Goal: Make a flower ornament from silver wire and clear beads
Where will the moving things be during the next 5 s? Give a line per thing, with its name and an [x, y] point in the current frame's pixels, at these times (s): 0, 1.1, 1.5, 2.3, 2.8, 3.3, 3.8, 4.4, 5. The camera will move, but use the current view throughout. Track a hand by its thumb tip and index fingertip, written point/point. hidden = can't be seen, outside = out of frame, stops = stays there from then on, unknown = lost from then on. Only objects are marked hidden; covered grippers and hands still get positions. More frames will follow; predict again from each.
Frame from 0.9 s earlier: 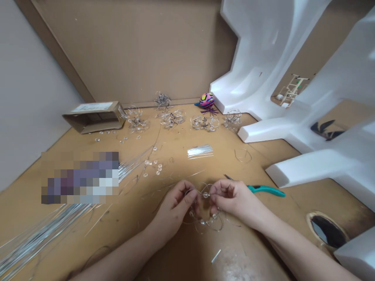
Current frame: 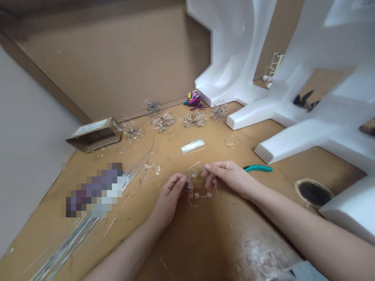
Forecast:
beaded silver wire flower ring: [200, 186] [202, 198] [203, 200] [204, 189] [204, 193] [202, 198] stops
left hand: [185, 179]/[187, 185] [190, 182]/[193, 192] [191, 182]/[193, 192] [188, 180]/[192, 185] [187, 180]/[193, 182] [184, 174]/[186, 177] [190, 150]/[190, 151] [196, 168]/[198, 171] [200, 173]/[199, 178]
right hand: [204, 166]/[202, 178] [200, 183]/[200, 184] [208, 190]/[204, 186] [207, 179]/[207, 174] [206, 183]/[205, 178] [206, 177]/[201, 172] [212, 167]/[204, 169] [216, 162]/[209, 161] [209, 172]/[206, 176]

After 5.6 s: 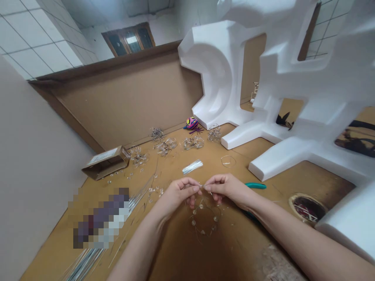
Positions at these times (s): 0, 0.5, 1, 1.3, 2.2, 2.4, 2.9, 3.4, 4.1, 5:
short silver wire piece: [203, 187] [202, 188] [205, 183] [205, 188] [199, 188] [200, 189] [195, 189] [194, 190] [196, 189] [186, 191]
teal-handled needle-nose pliers: [250, 187] [250, 187] [250, 187] [250, 187] [250, 187] [237, 194] [246, 176] [240, 168] [240, 169] [251, 155]
left hand: [201, 187]/[201, 189] [202, 188]/[200, 192] [203, 186]/[200, 188] [204, 186]/[202, 187] [198, 185]/[200, 190] [199, 184]/[200, 190] [193, 187]/[196, 191] [191, 188]/[191, 193] [192, 185]/[195, 189] [188, 186]/[185, 196]
right hand: [205, 187]/[205, 189] [205, 188]/[206, 190] [206, 185]/[209, 186] [204, 187]/[208, 187] [236, 207]/[229, 183] [254, 219]/[237, 186] [252, 185]/[241, 171] [239, 172]/[232, 158] [243, 173]/[230, 163] [261, 161]/[244, 151]

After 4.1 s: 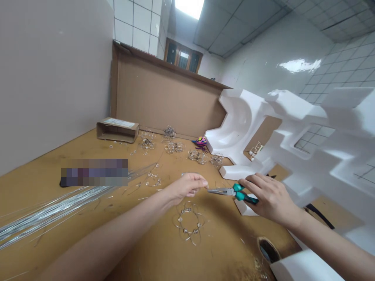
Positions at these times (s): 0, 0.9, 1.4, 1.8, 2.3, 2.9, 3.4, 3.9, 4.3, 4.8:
short silver wire piece: [207, 188] [201, 185] [206, 180] [204, 190] [205, 192] [204, 191] [205, 192] [204, 193] [211, 195] [202, 177]
teal-handled needle-nose pliers: [237, 192] [249, 186] [241, 192] [236, 191] [236, 193] [235, 191] [235, 191] [235, 193] [242, 199] [238, 198]
left hand: [208, 183]/[206, 188] [208, 181]/[199, 189] [208, 182]/[200, 188] [211, 185]/[201, 190] [212, 188]/[201, 192] [210, 190]/[198, 190] [209, 191]/[198, 191] [210, 191]/[199, 191] [211, 189]/[200, 196] [204, 173]/[200, 183]
right hand: [244, 193]/[238, 183] [259, 190]/[250, 179] [250, 190]/[244, 180] [247, 189]/[238, 178] [247, 190]/[239, 180] [247, 189]/[238, 179] [244, 190]/[237, 181] [245, 190]/[238, 182] [252, 203]/[247, 203] [239, 206]/[240, 204]

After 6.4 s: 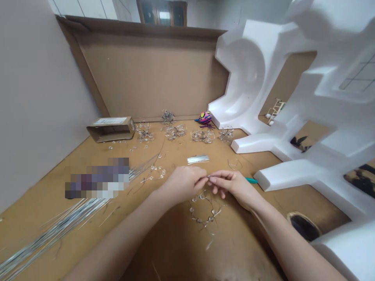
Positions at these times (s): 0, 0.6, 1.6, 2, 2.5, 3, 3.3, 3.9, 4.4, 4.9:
beaded silver wire flower ring: [203, 209] [203, 209] [206, 182] [200, 185] [201, 181] [200, 182] [202, 184] [205, 184] [203, 188] [203, 181]
short silver wire piece: [209, 178] [215, 169] [212, 175] [216, 169] [217, 166] [211, 173] [210, 175] [213, 173] [211, 168] [206, 169]
left hand: [206, 179]/[201, 186] [198, 188]/[198, 190] [203, 171]/[201, 172] [202, 163]/[200, 168] [202, 163]/[200, 167] [200, 162]/[199, 166] [203, 165]/[201, 170] [211, 177]/[215, 173] [208, 173]/[206, 176] [203, 164]/[200, 163]
right hand: [211, 178]/[207, 182] [219, 169]/[215, 171] [216, 170]/[213, 171] [220, 167]/[216, 169] [221, 167]/[218, 168] [217, 176]/[212, 176] [214, 179]/[209, 179] [215, 176]/[212, 180] [220, 169]/[213, 169] [211, 177]/[209, 184]

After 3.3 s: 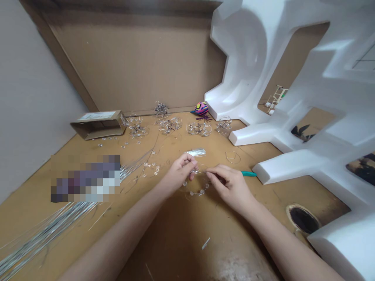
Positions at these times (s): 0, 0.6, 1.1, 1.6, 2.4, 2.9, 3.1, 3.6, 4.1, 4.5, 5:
beaded silver wire flower ring: [197, 181] [200, 182] [197, 186] [198, 178] [203, 182] [203, 185] [203, 183] [201, 186] [201, 187] [195, 186] [186, 206]
short silver wire piece: [205, 172] [209, 170] [207, 164] [201, 165] [207, 170] [206, 171] [207, 172] [207, 169] [206, 169] [205, 164] [209, 182]
teal-handled needle-nose pliers: [245, 175] [245, 175] [245, 175] [245, 175] [245, 175] [245, 175] [245, 175] [245, 175] [245, 175] [245, 175] [229, 186]
left hand: [198, 161]/[196, 166] [206, 174]/[211, 169] [202, 170]/[201, 173] [197, 160]/[194, 158] [201, 170]/[208, 174] [202, 172]/[206, 176] [204, 168]/[204, 174] [202, 164]/[207, 169] [202, 162]/[207, 166] [199, 160]/[205, 163] [194, 163]/[202, 169]
right hand: [210, 175]/[205, 175] [210, 173]/[208, 177] [216, 166]/[209, 165] [206, 174]/[205, 181] [213, 176]/[206, 174] [213, 176]/[208, 175] [212, 175]/[209, 177] [212, 173]/[211, 176] [212, 175]/[209, 176] [220, 165]/[217, 163] [242, 206]/[230, 174]

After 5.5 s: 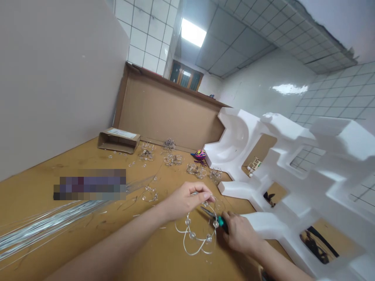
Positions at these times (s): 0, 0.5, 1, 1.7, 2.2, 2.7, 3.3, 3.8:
beaded silver wire flower ring: [200, 224] [200, 219] [201, 223] [199, 233] [198, 228] [199, 232] [199, 229] [200, 225]
short silver wire piece: [213, 205] [214, 204] [212, 207] [214, 215] [211, 214] [213, 219] stops
teal-handled needle-nose pliers: [220, 222] [249, 209] [247, 216] [244, 229] [254, 224] [249, 226] [251, 230] [252, 231]
left hand: [212, 193]/[216, 202] [210, 194]/[213, 203] [210, 194]/[213, 202] [213, 206]/[212, 211] [209, 203]/[209, 210] [210, 210]/[212, 217] [213, 210]/[214, 219] [215, 212]/[215, 218]
right hand: [229, 231]/[224, 223] [261, 217]/[247, 203] [258, 226]/[243, 213] [262, 246]/[242, 232] [269, 236]/[251, 220] [261, 233]/[248, 218] [266, 235]/[252, 220] [268, 242]/[257, 231]

